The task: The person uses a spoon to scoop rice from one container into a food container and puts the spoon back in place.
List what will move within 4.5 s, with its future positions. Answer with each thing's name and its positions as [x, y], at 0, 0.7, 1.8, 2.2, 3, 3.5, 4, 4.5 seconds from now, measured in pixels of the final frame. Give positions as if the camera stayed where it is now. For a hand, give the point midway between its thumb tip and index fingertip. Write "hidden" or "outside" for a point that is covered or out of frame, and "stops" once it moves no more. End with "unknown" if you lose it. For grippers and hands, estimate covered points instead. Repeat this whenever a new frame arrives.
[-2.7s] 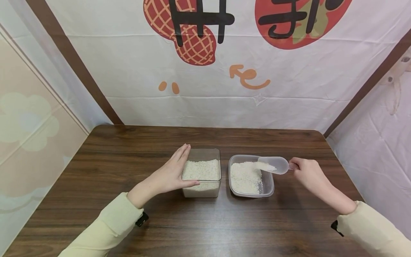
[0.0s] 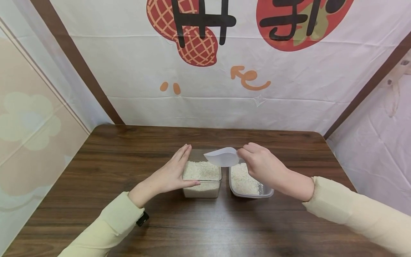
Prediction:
translucent plastic scoop: [223, 157] [216, 155] [209, 153] [207, 157] [208, 166] stops
right hand: [236, 156] [228, 153] [209, 148] [204, 151] [206, 156] [208, 157] [209, 158] [209, 160]

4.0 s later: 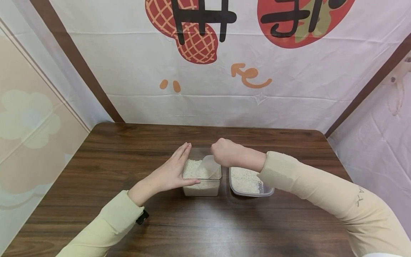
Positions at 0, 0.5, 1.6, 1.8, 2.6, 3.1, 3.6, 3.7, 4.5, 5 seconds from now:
translucent plastic scoop: [209, 166] [208, 167] [202, 171] [202, 171] [200, 170] [200, 169] [200, 168] [200, 168] [202, 167] [203, 167]
right hand: [209, 157] [209, 159] [201, 169] [200, 169] [197, 163] [203, 163] [207, 164] [207, 164] [212, 162] [212, 162]

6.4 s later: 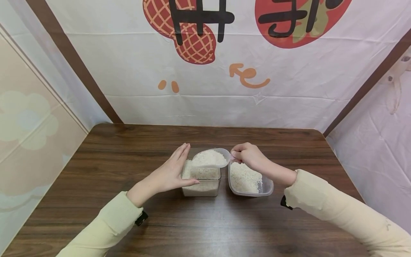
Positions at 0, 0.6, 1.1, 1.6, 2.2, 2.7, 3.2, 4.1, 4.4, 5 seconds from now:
translucent plastic scoop: [213, 158] [222, 157] [231, 157] [240, 158] [251, 160] [260, 163] [268, 169] [277, 178] stops
right hand: [225, 156] [235, 156] [243, 157] [252, 158] [263, 161] [272, 165] [279, 170] [287, 178] [289, 179] [289, 175]

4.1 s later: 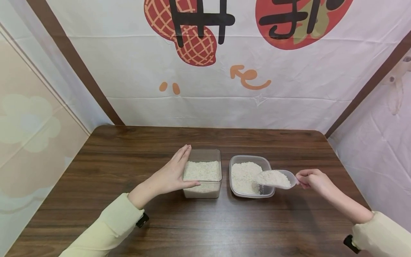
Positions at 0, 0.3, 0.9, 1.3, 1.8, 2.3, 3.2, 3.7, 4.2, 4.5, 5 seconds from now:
translucent plastic scoop: [278, 179] [281, 180] [280, 179] [280, 178] [278, 175] [261, 158] [234, 151] [224, 153] [216, 154] [213, 153] [208, 158]
right hand: [288, 180] [291, 180] [290, 176] [290, 176] [284, 175] [269, 159] [243, 152] [232, 152] [228, 153] [219, 152] [213, 153]

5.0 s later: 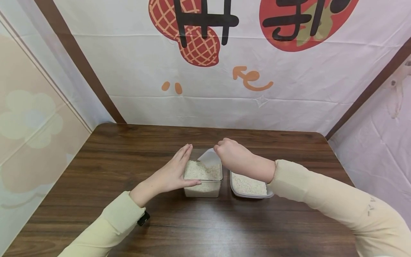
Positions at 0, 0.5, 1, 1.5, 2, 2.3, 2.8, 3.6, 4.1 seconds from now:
translucent plastic scoop: [210, 158] [207, 163] [204, 167] [203, 170] [205, 171] [201, 172] stops
right hand: [214, 153] [209, 157] [203, 163] [205, 167] [202, 165] [198, 168] [201, 171] stops

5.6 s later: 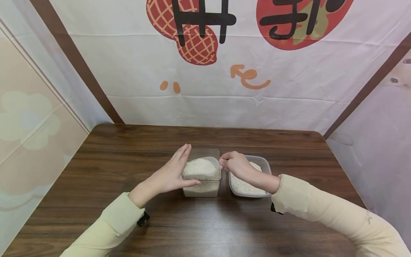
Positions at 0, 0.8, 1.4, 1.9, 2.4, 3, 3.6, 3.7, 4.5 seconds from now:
translucent plastic scoop: [203, 168] [207, 163] [213, 161] [219, 161] [228, 160] [236, 162] [247, 165] [248, 165] [253, 171]
right hand: [212, 164] [218, 162] [225, 161] [232, 162] [242, 162] [250, 164] [261, 168] [262, 169] [267, 174]

